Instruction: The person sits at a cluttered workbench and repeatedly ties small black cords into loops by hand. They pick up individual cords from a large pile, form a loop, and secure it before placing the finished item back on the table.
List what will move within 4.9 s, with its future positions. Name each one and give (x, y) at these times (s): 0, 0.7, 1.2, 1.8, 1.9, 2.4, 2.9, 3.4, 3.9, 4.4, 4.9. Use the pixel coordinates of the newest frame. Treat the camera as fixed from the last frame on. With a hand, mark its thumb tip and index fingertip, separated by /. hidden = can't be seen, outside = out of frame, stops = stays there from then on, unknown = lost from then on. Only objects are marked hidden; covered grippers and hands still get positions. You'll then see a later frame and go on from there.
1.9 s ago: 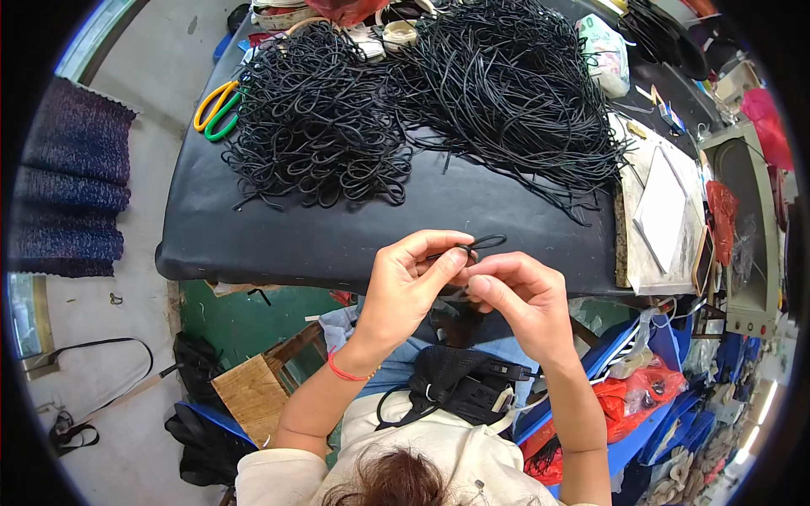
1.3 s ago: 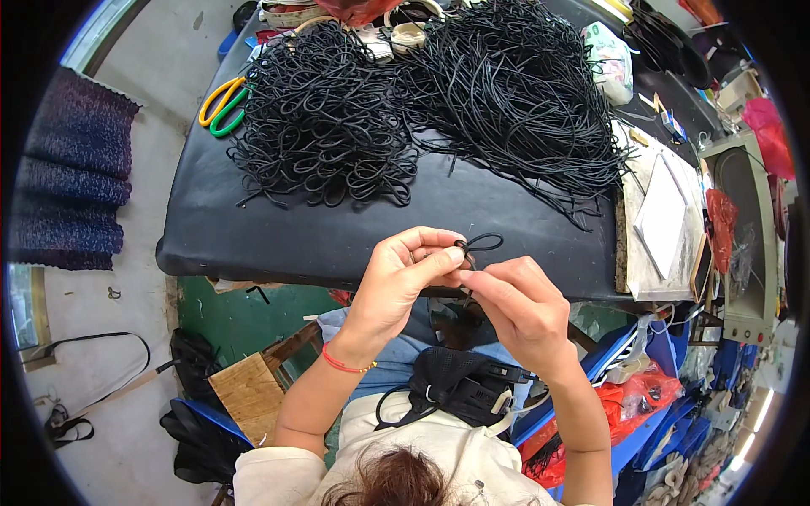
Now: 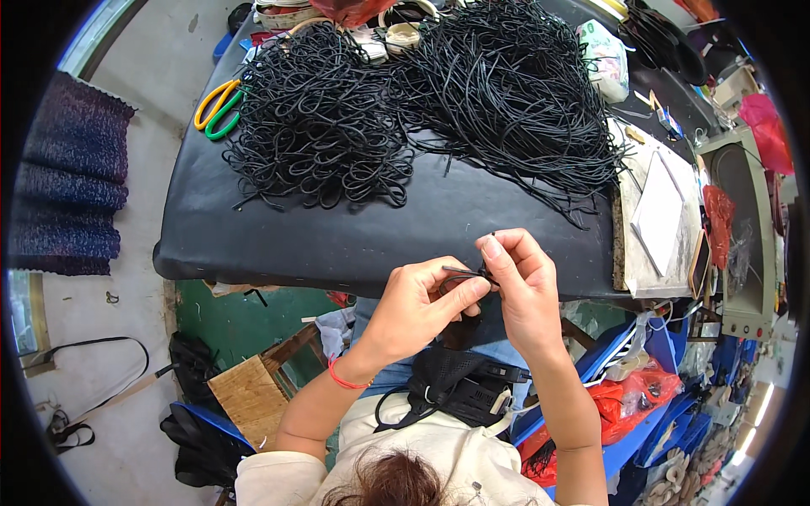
black cord: (482, 272) (484, 258) (487, 266) (491, 272) (490, 273) (479, 253) (492, 272) (496, 273) (490, 266) (488, 262) (490, 269)
left hand: (480, 288)/(479, 286) (475, 266)/(480, 269) (475, 268)/(481, 264) (490, 277)/(496, 282) (488, 278)/(495, 283) (475, 250)/(486, 247) (486, 278)/(487, 282) (489, 282)/(497, 264) (480, 271)/(486, 263) (459, 248)/(477, 246) (480, 275)/(488, 263)
right hand: (492, 242)/(485, 246) (501, 254)/(493, 250) (504, 279)/(492, 269) (508, 250)/(491, 255) (507, 245)/(491, 259) (530, 242)/(525, 230) (505, 283)/(501, 270) (506, 263)/(495, 259) (515, 245)/(502, 251) (524, 237)/(500, 249) (501, 245)/(504, 248)

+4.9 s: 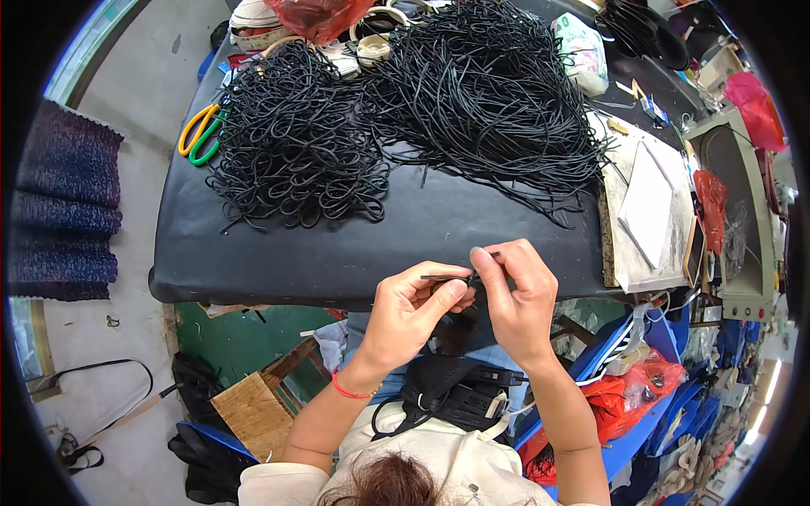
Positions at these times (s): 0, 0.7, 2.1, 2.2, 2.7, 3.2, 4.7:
black cord: (470, 277) hidden (520, 208) (495, 202) (433, 236) (451, 253) (463, 252)
left hand: (459, 284)/(468, 271) (303, 119)/(278, 98) (448, 281)/(451, 278) (452, 269)/(460, 265) (426, 239)/(438, 234) (445, 259)/(458, 259) (457, 264)/(456, 243)
right hand: (478, 253)/(482, 256) (491, 173)/(493, 166) (548, 205)/(554, 197) (518, 213)/(524, 204) (461, 264)/(456, 247) (476, 267)/(478, 249) (470, 264)/(475, 267)

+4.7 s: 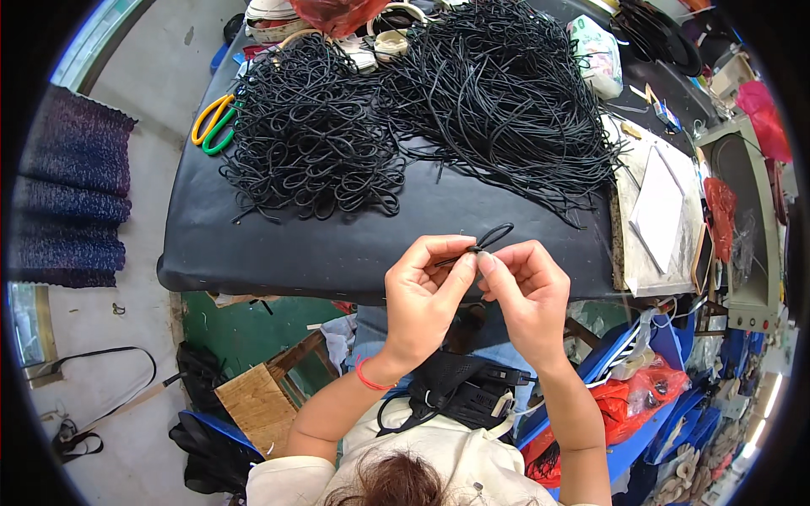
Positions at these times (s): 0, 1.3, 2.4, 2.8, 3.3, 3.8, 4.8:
black cord: (477, 248) (478, 285) (483, 264) (474, 258) (487, 284) (477, 258) (399, 197)
left hand: (471, 260)/(470, 239) (478, 288)/(471, 283) (477, 271)/(481, 281) (461, 252)/(476, 243) (481, 282)/(496, 283) (465, 260)/(477, 254) (390, 201)/(380, 199)
right hand: (484, 260)/(489, 263) (485, 262)/(483, 281) (495, 278)/(488, 269) (482, 284)/(476, 267) (503, 255)/(485, 263) (532, 242)/(508, 237) (500, 204)/(502, 188)

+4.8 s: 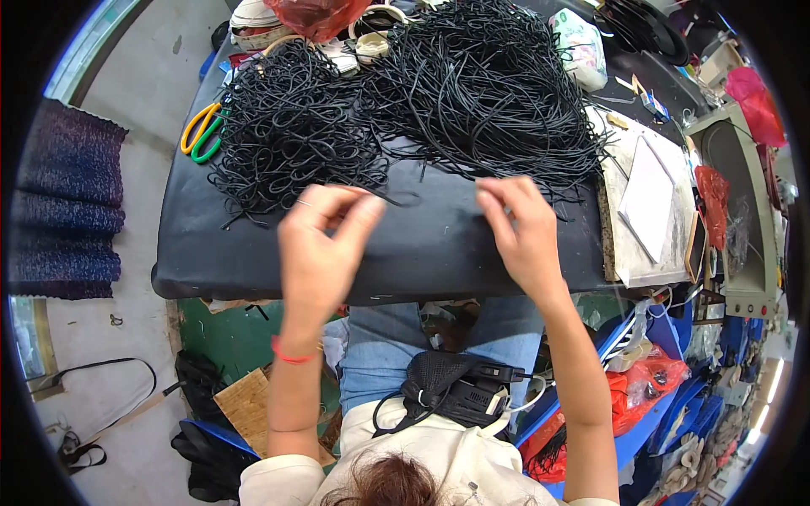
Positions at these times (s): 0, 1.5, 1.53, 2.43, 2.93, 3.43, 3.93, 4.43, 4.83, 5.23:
black cord: hidden hidden hidden (510, 222) (457, 245) (449, 246) (455, 256) (464, 263) (455, 258) (465, 258)
left hand: (373, 202)/(364, 200) (441, 256)/(450, 230) (445, 257)/(454, 233) (461, 264)/(473, 261) (452, 252)/(460, 245) (439, 243)/(452, 235) (457, 269)/(465, 272) (455, 290)/(465, 269) (444, 263)/(454, 249) (452, 272)/(456, 255)
right hand: (484, 201)/(485, 185) (507, 228)/(511, 218) (507, 228)/(511, 217) (524, 233)/(534, 213) (475, 260)/(478, 239) (474, 270)/(473, 255) (474, 268)/(475, 253) (493, 255)/(491, 246) (466, 295)/(454, 279) (462, 271)/(472, 274)

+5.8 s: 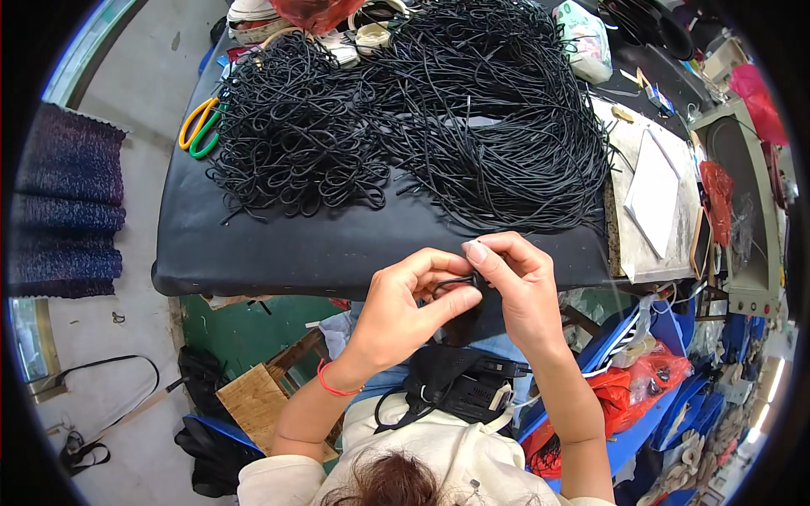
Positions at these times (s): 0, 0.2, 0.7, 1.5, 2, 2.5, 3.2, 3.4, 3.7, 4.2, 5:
black cord: (473, 278) (477, 278) (468, 291) (473, 262) (462, 257) (471, 259) (471, 274) (471, 273) (455, 246) (496, 280) (415, 195)
left hand: (469, 300)/(464, 268) (469, 296)/(466, 281) (465, 302)/(459, 299) (467, 272)/(468, 271) (453, 259)/(457, 259) (460, 260)/(477, 259) (464, 275)/(478, 276) (462, 275)/(477, 275) (449, 252)/(462, 241) (487, 292)/(494, 275) (418, 209)/(413, 214)
right hand: (476, 248)/(471, 252) (482, 246)/(477, 251) (470, 262)/(475, 287) (485, 265)/(480, 263) (478, 282)/(466, 265) (494, 251)/(484, 230) (492, 239)/(476, 249) (490, 237)/(474, 246) (520, 241)/(502, 223) (502, 260)/(499, 258) (505, 236)/(506, 231)

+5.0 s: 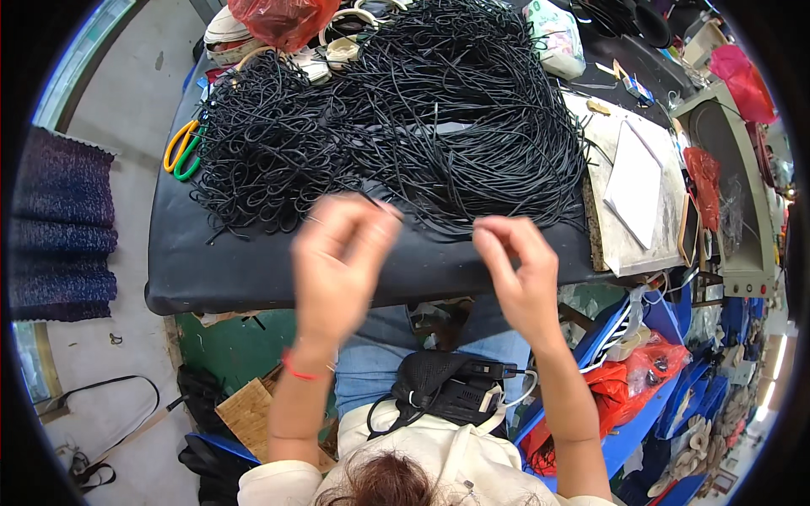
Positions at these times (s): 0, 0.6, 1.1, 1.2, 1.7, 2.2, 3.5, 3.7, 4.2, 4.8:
black cord: hidden hidden (499, 215) (494, 198) (411, 228) (447, 254) (524, 304) (514, 268) (488, 261) (488, 288)
left hand: (387, 220)/(383, 225) (438, 224)/(446, 201) (426, 257)/(439, 256) (424, 254)/(439, 253) (415, 244)/(423, 229) (431, 249)/(442, 237) (495, 322)/(508, 311) (497, 281)/(509, 261) (474, 262)/(478, 245) (486, 295)/(484, 281)
right hand: (479, 240)/(480, 234) (482, 194)/(482, 180) (523, 216)/(533, 197) (516, 210)/(525, 195) (440, 246)/(432, 227) (479, 279)/(480, 263) (547, 293)/(550, 285) (531, 291)/(530, 277) (501, 281)/(493, 270) (496, 267)/(491, 266)

